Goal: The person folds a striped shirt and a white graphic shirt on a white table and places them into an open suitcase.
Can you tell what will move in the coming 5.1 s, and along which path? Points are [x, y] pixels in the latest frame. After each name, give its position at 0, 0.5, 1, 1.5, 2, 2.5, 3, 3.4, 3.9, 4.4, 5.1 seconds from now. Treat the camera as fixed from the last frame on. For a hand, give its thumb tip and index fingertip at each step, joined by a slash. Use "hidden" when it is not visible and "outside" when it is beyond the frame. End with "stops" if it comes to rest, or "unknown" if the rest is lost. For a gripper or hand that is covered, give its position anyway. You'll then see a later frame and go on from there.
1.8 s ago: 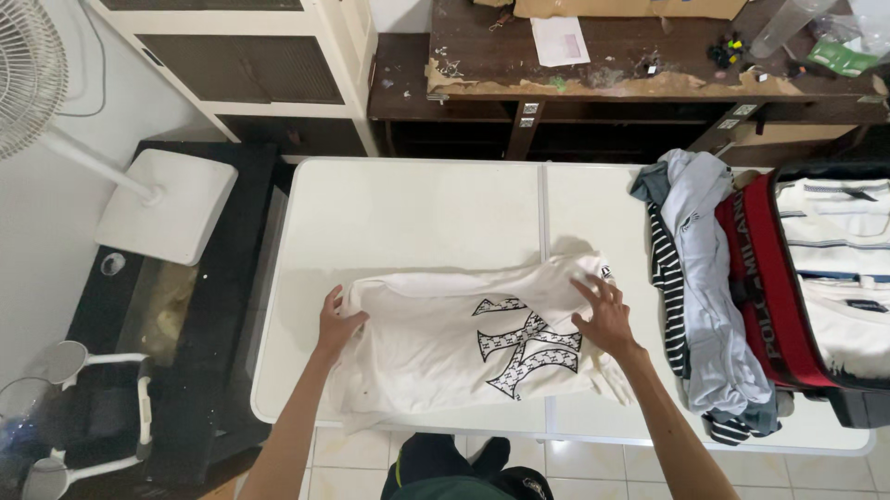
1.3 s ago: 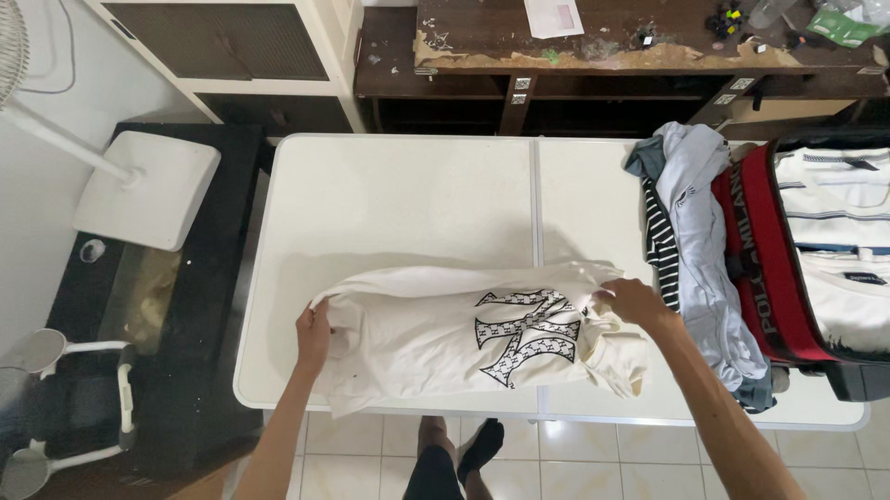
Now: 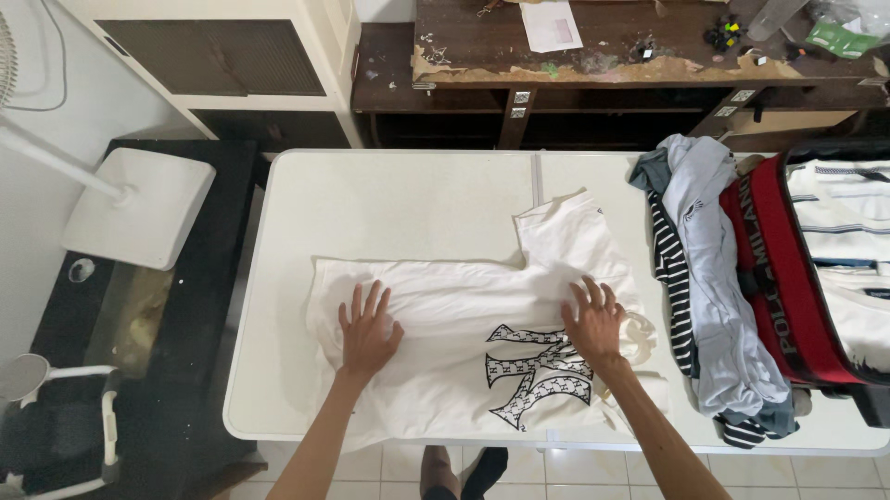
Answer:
white graphic T-shirt: [476, 342] [474, 315] [474, 281] [472, 266] [476, 258] [456, 277] [472, 268] [477, 263] [479, 274] [477, 294] [477, 317]
left hand: [395, 325]/[385, 294] [407, 281]/[392, 244] [409, 246]/[392, 209] [409, 230]/[394, 196] [336, 327]/[306, 314] [329, 358]/[315, 348] [352, 343]/[334, 344] [359, 347]/[346, 340] [331, 357]/[321, 347] [313, 381]/[306, 365] [299, 438]/[292, 428]
right hand: [563, 305]/[574, 285] [528, 265]/[546, 232] [527, 233]/[544, 199] [528, 221]/[544, 192] [632, 315]/[636, 309] [583, 363]/[592, 352] [610, 345]/[609, 363] [618, 343]/[617, 335] [634, 350]/[620, 346] [664, 380]/[647, 371] [667, 445]/[659, 453]

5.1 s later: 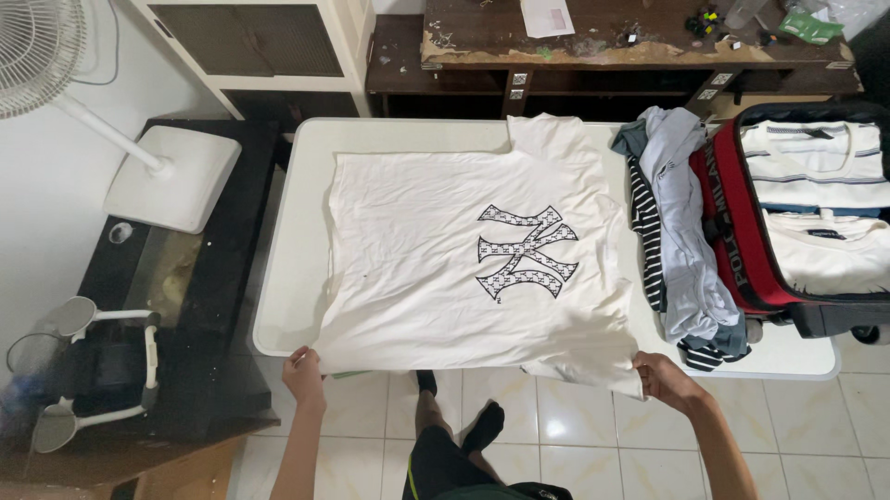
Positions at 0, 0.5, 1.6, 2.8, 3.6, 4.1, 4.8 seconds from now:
white graphic T-shirt: [473, 254] [475, 254] [475, 253] [466, 250] [465, 226] [468, 233] [468, 233]
left hand: [316, 354]/[309, 348] [393, 328]/[382, 298] [380, 249]/[369, 233] [400, 202]/[381, 173] [413, 233]/[399, 211] [353, 314]/[337, 291] [377, 345]/[370, 322]
right hand: [634, 363]/[628, 373] [605, 315]/[612, 297] [586, 215]/[596, 201] [535, 186]/[557, 163] [519, 218]/[538, 193] [577, 284]/[596, 259] [599, 331]/[617, 321]

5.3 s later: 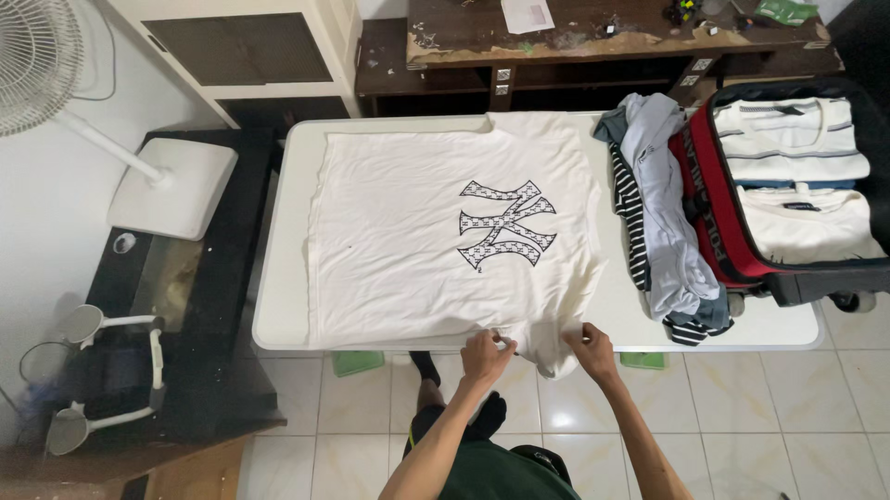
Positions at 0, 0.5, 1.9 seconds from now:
left hand: [511, 343]/[497, 344] [522, 329]/[512, 330] [370, 349]/[358, 330]
right hand: [563, 333]/[570, 329] [579, 341]/[590, 315] [581, 343]/[586, 324]

